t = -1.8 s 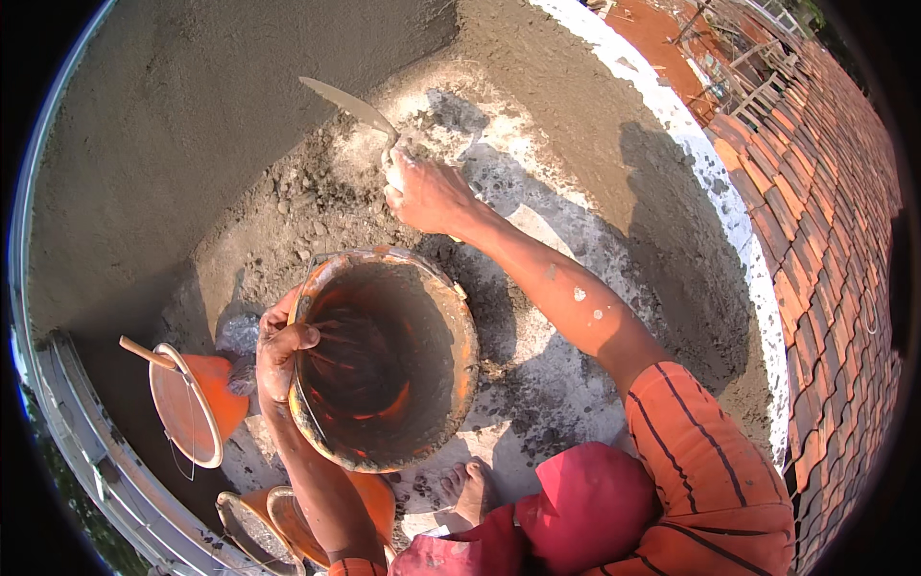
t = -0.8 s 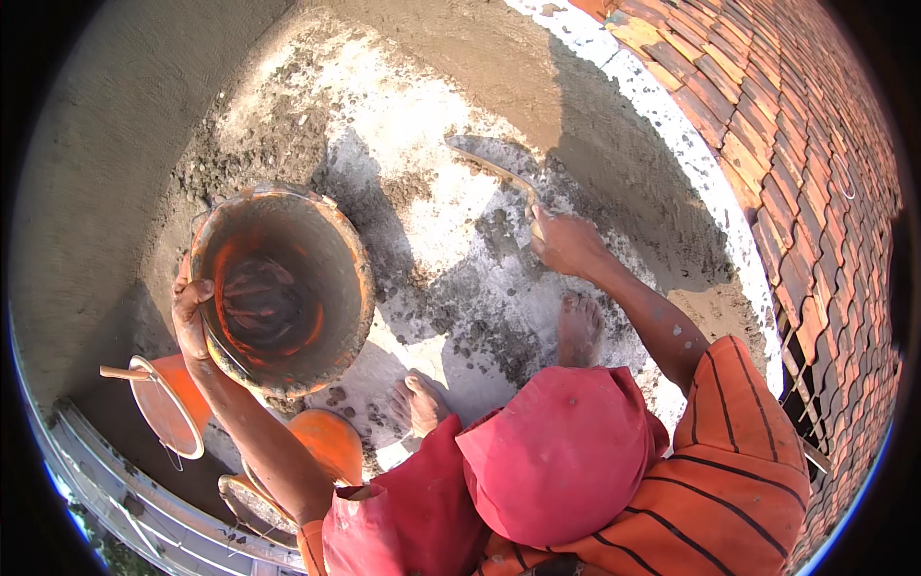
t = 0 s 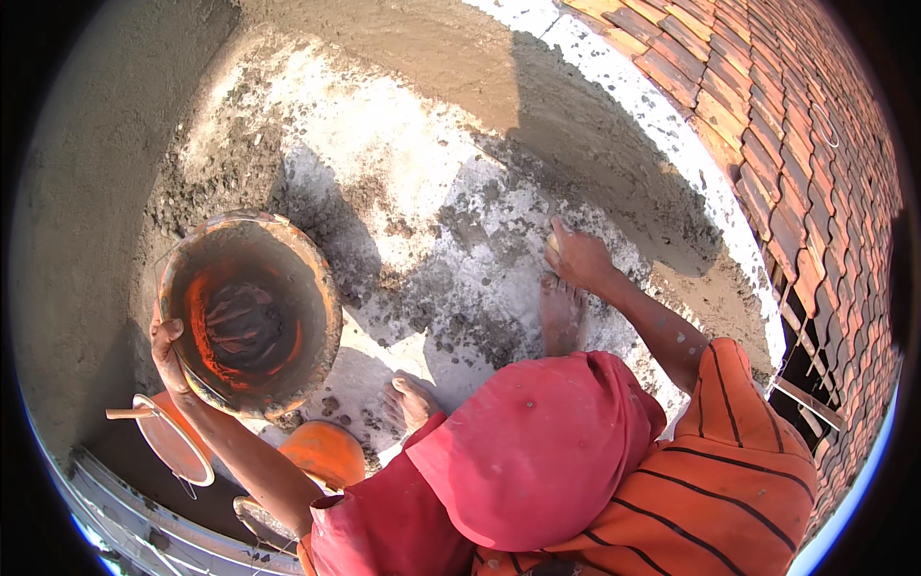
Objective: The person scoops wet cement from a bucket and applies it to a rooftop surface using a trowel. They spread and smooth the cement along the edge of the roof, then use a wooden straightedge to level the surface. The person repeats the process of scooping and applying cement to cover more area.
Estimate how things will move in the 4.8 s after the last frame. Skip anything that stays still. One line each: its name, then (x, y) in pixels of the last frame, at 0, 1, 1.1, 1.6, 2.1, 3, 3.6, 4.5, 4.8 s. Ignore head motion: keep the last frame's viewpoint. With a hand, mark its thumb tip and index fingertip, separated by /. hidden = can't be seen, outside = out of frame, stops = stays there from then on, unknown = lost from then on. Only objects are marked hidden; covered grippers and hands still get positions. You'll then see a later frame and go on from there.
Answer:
cement-coated orange bucket: (247, 314) (257, 312) (251, 315) (174, 308) (164, 323) stops
steel trowel with wooden handle: (538, 204) (410, 173) (385, 157) (260, 236) stops
left hand: (182, 326)/(184, 277) (206, 300)/(199, 265) (201, 311)/(192, 277) (189, 350)/(201, 349) (137, 207)/(119, 205) (259, 128)/(260, 115) (252, 135)/(248, 126) outside (83, 134)/(103, 104)
right hand: (549, 258)/(553, 221) (454, 209)/(447, 175) (442, 211)/(430, 175) (202, 102)/(203, 93) (270, 154)/(267, 158) (285, 159)/(276, 151) (254, 118)/(254, 112) (285, 152)/(255, 141) (511, 57)/(474, 49)

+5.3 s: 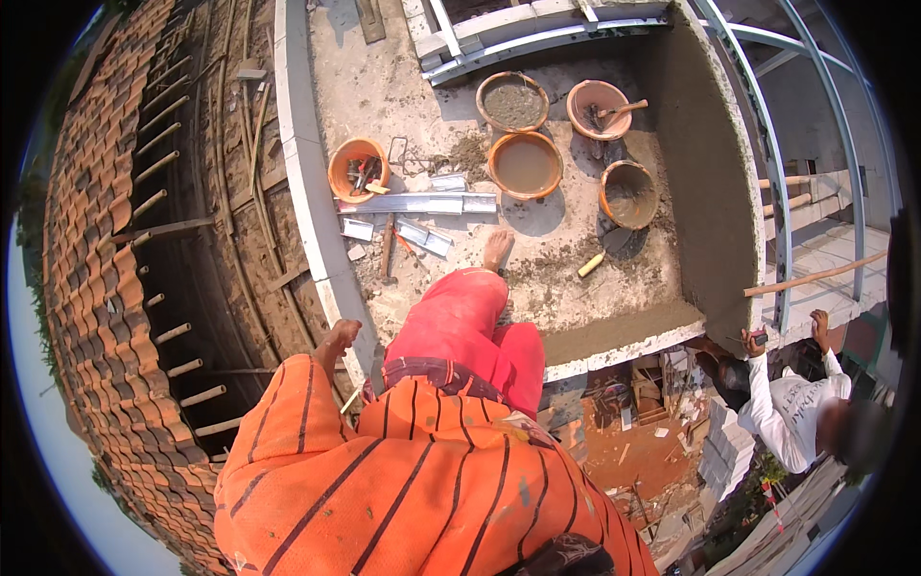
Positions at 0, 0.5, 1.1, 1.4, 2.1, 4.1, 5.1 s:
long wooden straightedge float: (370, 17) (370, 17) (370, 17) (370, 17) (370, 17) (241, 56) (266, 251)
left hand: (363, 323)/(361, 327) (389, 290)/(393, 292) (372, 169)/(372, 177) (343, 145)/(338, 153) (291, 56)/(290, 61) (433, 5)/(435, 4) (410, 228)/(415, 239)
right hand: (551, 453)/(550, 446) (589, 344)/(587, 339) (548, 169)/(549, 169) (522, 59)/(521, 62) (444, 11)/(447, 16) (251, 39)/(252, 44) (267, 218)/(257, 234)

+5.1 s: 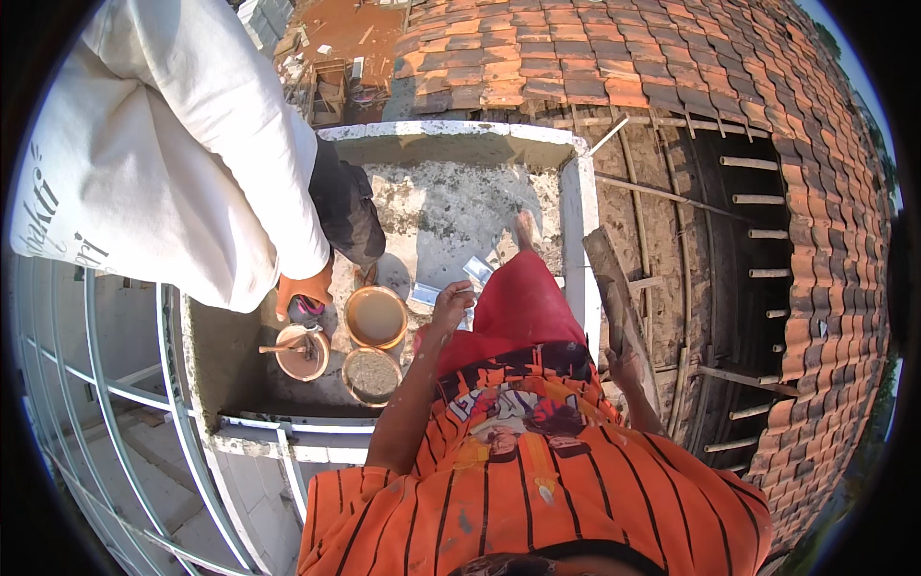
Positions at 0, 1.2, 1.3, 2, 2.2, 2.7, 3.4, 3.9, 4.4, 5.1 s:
long wooden straightedge float: (622, 320) (459, 185) (452, 178) (467, 166) (485, 155) (432, 154) (456, 158) (421, 160) (418, 160) (406, 148)
left hand: (468, 293)/(469, 282) (449, 177)/(446, 180) (452, 175)/(450, 178) (476, 161)/(473, 164) (487, 157)/(484, 161) (431, 152)/(432, 155) (448, 157)/(449, 159) (411, 159)/(415, 161) (413, 158)/(419, 160) (400, 147)/(397, 151)
right hand: (607, 350)/(623, 338) (404, 128)/(406, 123) (401, 131)/(405, 127) (395, 129)/(397, 124) stops

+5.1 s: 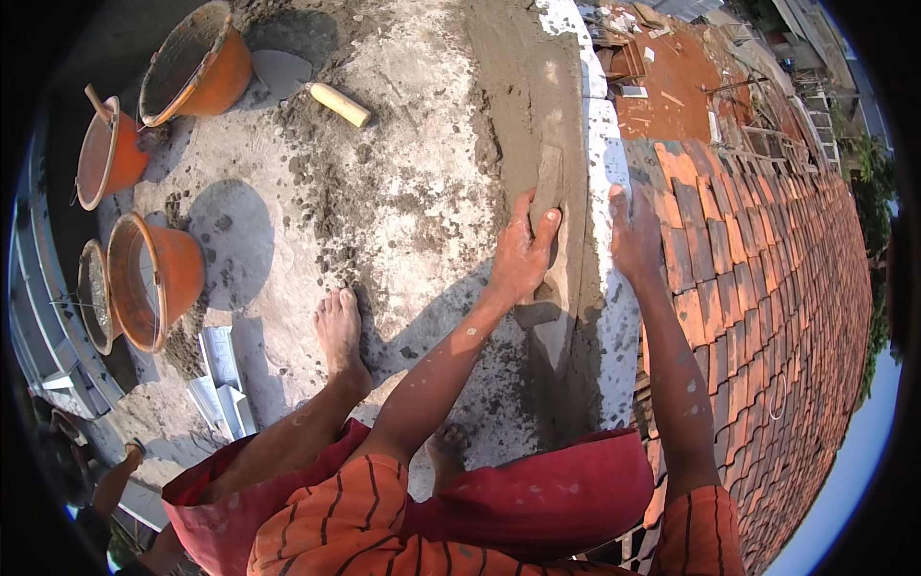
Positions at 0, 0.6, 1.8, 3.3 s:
long wooden straightedge float: (553, 219) (539, 216) (534, 304) (509, 129)
left hand: (554, 216)/(540, 198) (537, 211)/(528, 207) (533, 302)/(526, 291) (510, 104)/(504, 105)

